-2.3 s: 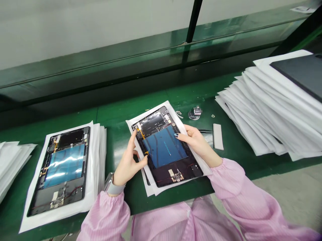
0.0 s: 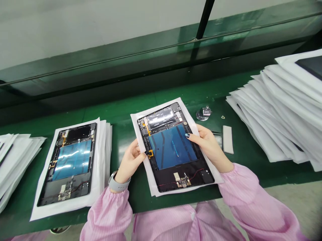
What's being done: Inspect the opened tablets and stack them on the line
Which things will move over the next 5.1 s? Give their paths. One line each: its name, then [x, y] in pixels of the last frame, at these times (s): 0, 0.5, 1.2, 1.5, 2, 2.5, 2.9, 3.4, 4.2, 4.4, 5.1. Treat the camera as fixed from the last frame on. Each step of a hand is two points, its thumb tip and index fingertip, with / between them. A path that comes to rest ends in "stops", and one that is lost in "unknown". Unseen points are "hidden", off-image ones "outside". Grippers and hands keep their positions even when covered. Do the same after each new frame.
left hand: [149, 152]/[150, 139] [148, 150]/[149, 137] [146, 150]/[148, 137] [147, 151]/[148, 136] [148, 149]/[147, 135] [148, 150]/[147, 136] [148, 150]/[146, 135] [147, 151]/[143, 134] [147, 151]/[144, 135] [146, 152]/[143, 135] [145, 157]/[142, 138]

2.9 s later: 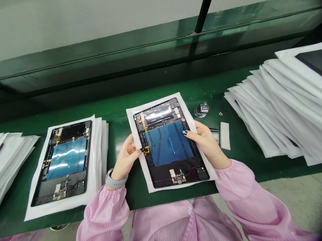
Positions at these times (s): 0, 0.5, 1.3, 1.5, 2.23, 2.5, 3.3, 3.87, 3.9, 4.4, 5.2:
left hand: [145, 148]/[143, 132] [144, 149]/[140, 131] [144, 148]/[141, 132] [143, 149]/[140, 132] [142, 155]/[138, 135] [142, 154]/[140, 137] [143, 155]/[142, 140] [143, 154]/[141, 142] [143, 154]/[141, 142] [141, 157]/[141, 143] [138, 155]/[139, 143]
right hand: [182, 131]/[178, 124] [182, 133]/[181, 122] [182, 134]/[181, 122] [183, 133]/[181, 122] [186, 132]/[184, 124] [184, 133]/[183, 125] [184, 134]/[182, 126] [183, 134]/[181, 125] [183, 134]/[181, 125] [184, 135]/[182, 125] [190, 130]/[184, 122]

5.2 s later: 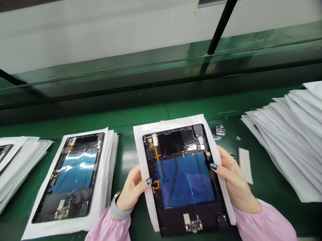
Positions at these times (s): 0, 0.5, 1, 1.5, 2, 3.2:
opened tablet with blue film on white foam sheet: [185, 179] [188, 184] [195, 187] [186, 178] [177, 172] [176, 172]
left hand: [148, 179]/[150, 165] [149, 179]/[152, 168] [153, 177]/[157, 169] [152, 175]/[155, 165] [154, 160]/[155, 153] [152, 165]/[148, 150]
right hand: [210, 160]/[201, 148] [216, 168]/[206, 144] [229, 183]/[212, 148] [209, 160]/[203, 139] [194, 153]/[190, 143] [192, 153]/[187, 144]

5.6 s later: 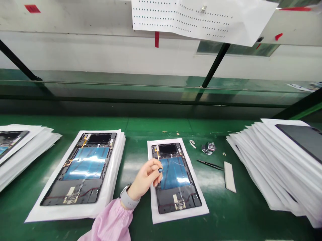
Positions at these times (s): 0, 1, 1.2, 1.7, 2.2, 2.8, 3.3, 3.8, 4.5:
opened tablet with dark gray back and blue film: hidden [225, 136] [207, 137] [166, 159] [166, 167] [175, 170] [172, 167] stops
white foam sheet: hidden [236, 163] [222, 171] [167, 168] [168, 173] [176, 177] [174, 178] stops
left hand: [162, 169]/[159, 171] [146, 174]/[139, 170] [145, 173]/[138, 169] [145, 155]/[152, 155] [145, 160]/[153, 161] [149, 156]/[161, 157] [151, 163]/[158, 165] [150, 163]/[158, 164] [150, 158]/[160, 162]

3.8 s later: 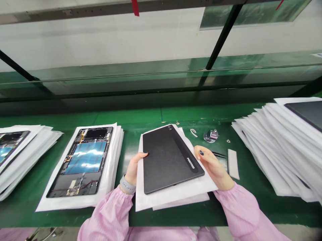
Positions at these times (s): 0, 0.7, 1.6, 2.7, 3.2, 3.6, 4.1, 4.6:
opened tablet with dark gray back and blue film: [170, 159] [169, 160] [169, 160] [188, 164] [187, 177] [171, 169] [172, 173] [171, 177]
white foam sheet: [172, 169] [171, 168] [173, 170] [169, 154] [178, 164] [160, 155] [176, 171] [174, 174]
left hand: [148, 155]/[156, 155] [147, 150]/[158, 153] [149, 154]/[153, 156] [175, 189]/[169, 168] unknown
right hand: [198, 152]/[200, 160] [188, 156]/[189, 160] [191, 149]/[195, 150] [202, 158]/[195, 144] [200, 164]/[194, 157] [199, 168]/[192, 162] [211, 166]/[194, 154] [207, 168]/[191, 154]

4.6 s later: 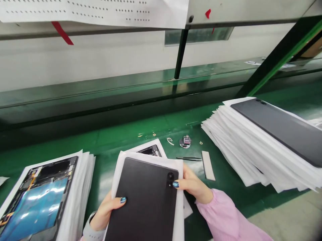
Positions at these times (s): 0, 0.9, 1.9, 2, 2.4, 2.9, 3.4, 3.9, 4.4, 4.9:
opened tablet with dark gray back and blue film: [143, 204] [137, 177] [133, 169] [132, 169] [134, 169] [152, 152] [128, 174] [133, 177] [133, 179] [135, 180]
white foam sheet: [146, 199] [141, 194] [133, 187] [132, 183] [132, 188] [134, 183] [129, 185] [133, 188] [134, 189] [137, 190]
left hand: [127, 197]/[131, 176] [116, 177]/[124, 175] [115, 174]/[122, 170] [115, 174]/[120, 168] [119, 174]/[124, 171] [110, 176]/[120, 169] [115, 174]/[122, 171] [113, 178]/[118, 176] [110, 175]/[121, 173] [109, 175]/[123, 170]
right hand: [174, 185]/[161, 171] [161, 178]/[157, 152] [161, 169]/[155, 164] [160, 169]/[156, 166] [155, 178]/[150, 170] [168, 173]/[161, 167] [153, 192]/[146, 174] [157, 173]/[162, 175] [159, 170]/[158, 172] [159, 171]/[156, 168]

